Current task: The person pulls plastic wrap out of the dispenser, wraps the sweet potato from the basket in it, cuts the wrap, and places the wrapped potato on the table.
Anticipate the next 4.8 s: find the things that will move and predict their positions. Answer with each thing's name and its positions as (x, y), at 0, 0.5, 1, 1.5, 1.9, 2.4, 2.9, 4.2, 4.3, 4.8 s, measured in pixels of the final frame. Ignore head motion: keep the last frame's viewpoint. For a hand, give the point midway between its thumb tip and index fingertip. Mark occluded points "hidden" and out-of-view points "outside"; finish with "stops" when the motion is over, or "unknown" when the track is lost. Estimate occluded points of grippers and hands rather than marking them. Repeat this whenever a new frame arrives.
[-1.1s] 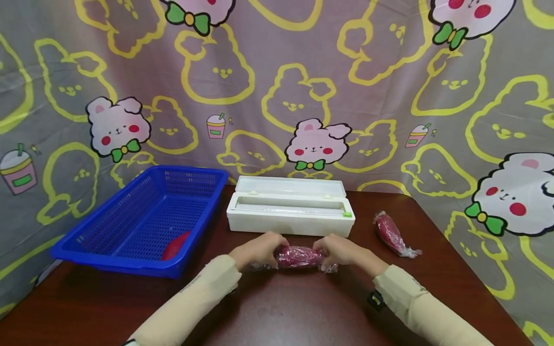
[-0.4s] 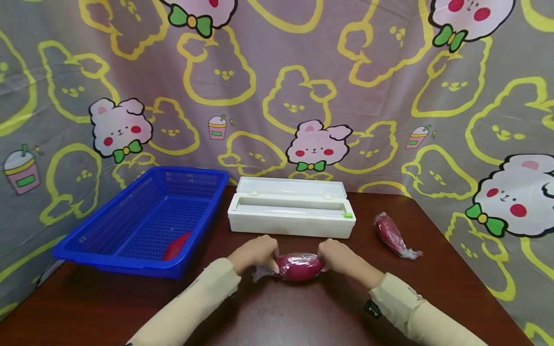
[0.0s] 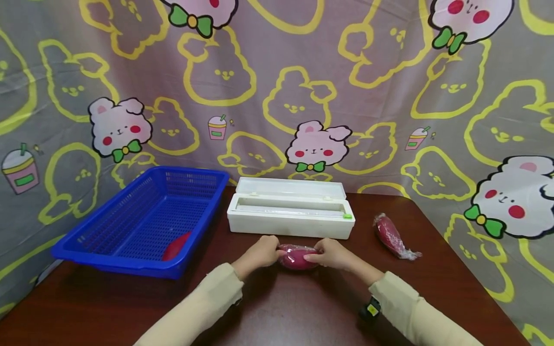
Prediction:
plastic-wrapped sweet potato: (298, 258) (298, 250) (302, 251) (305, 255) (308, 255) (312, 251) (339, 232) (366, 232) (366, 233) (363, 235)
left hand: (281, 256) (284, 244) (290, 246) (295, 249) (297, 248) (299, 244) (301, 246) (304, 255) (304, 254) (300, 253)
right hand: (310, 262) (312, 253) (314, 250) (316, 254) (318, 261) (325, 256) (350, 240) (372, 244) stops

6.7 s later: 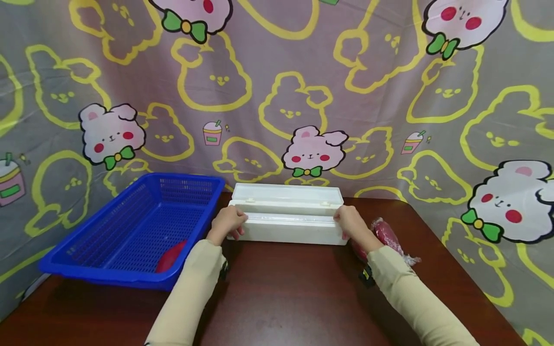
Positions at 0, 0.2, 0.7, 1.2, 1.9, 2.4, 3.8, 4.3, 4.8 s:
clear plastic wrap sheet: (288, 219) (289, 219) (290, 215) (290, 213) (288, 212) (289, 211) stops
left hand: (246, 221) (244, 222) (247, 213) (249, 207) (247, 205) (248, 202) (244, 197) (244, 194) (244, 191)
right hand: (337, 221) (338, 221) (342, 213) (333, 209) (330, 207) (330, 205) (334, 199) (336, 196) (338, 193)

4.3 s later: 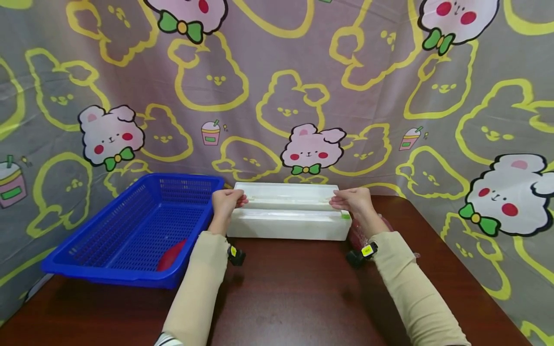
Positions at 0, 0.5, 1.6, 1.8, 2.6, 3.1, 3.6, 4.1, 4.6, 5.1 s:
clear plastic wrap sheet: (288, 206) (289, 205) (289, 199) (289, 199) (290, 195) (290, 192) (291, 189) (292, 187) (293, 184) (293, 181)
left hand: (243, 192) (243, 190) (243, 181) (242, 178) (242, 170) (242, 165) (242, 159) (244, 154) (243, 149) (244, 143)
right hand: (334, 193) (336, 190) (337, 183) (338, 182) (340, 175) (341, 169) (344, 163) (345, 157) (346, 154) (345, 147)

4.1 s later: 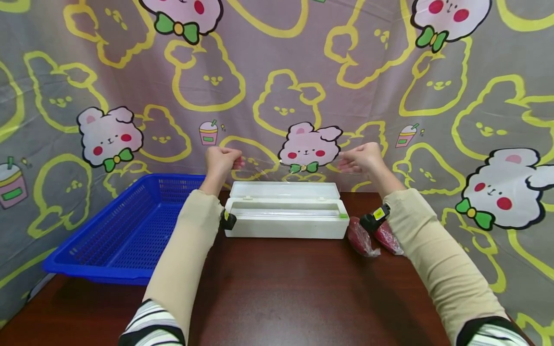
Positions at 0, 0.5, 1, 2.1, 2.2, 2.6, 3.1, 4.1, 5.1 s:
clear plastic wrap sheet: (289, 185) (290, 182) (289, 179) (289, 174) (289, 173) (289, 170) (289, 167) (289, 190) (291, 263)
left hand: (240, 153) (240, 148) (240, 142) (237, 131) (237, 130) (237, 125) (235, 119) (221, 169) (222, 265)
right hand: (341, 155) (341, 151) (341, 145) (345, 133) (345, 132) (345, 127) (348, 121) (368, 168) (369, 271)

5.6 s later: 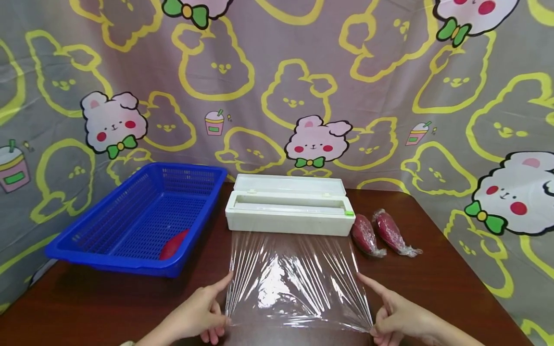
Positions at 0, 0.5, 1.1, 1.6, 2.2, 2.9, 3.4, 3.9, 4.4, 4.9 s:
red sweet potato: (173, 245) (173, 245) (173, 245) (173, 245) (173, 245) (173, 245) (175, 235) (176, 227) (177, 218) (198, 207)
left hand: (233, 297) (234, 302) (233, 299) (218, 252) (177, 224) (180, 232) unknown
right hand: (365, 302) (358, 308) (353, 308) stops

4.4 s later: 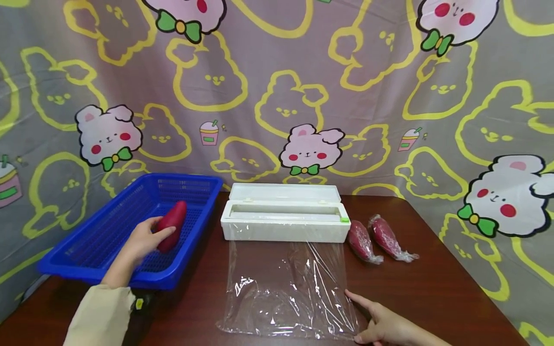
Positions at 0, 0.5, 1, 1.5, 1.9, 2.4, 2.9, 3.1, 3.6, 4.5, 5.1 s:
red sweet potato: (171, 227) (191, 215) (223, 222) (268, 259) (285, 281) (297, 293) (294, 290) stops
left hand: (168, 224) (189, 212) (221, 224) (268, 259) (286, 283) (296, 294) (288, 284) (273, 286) (243, 310) (227, 332) (233, 327)

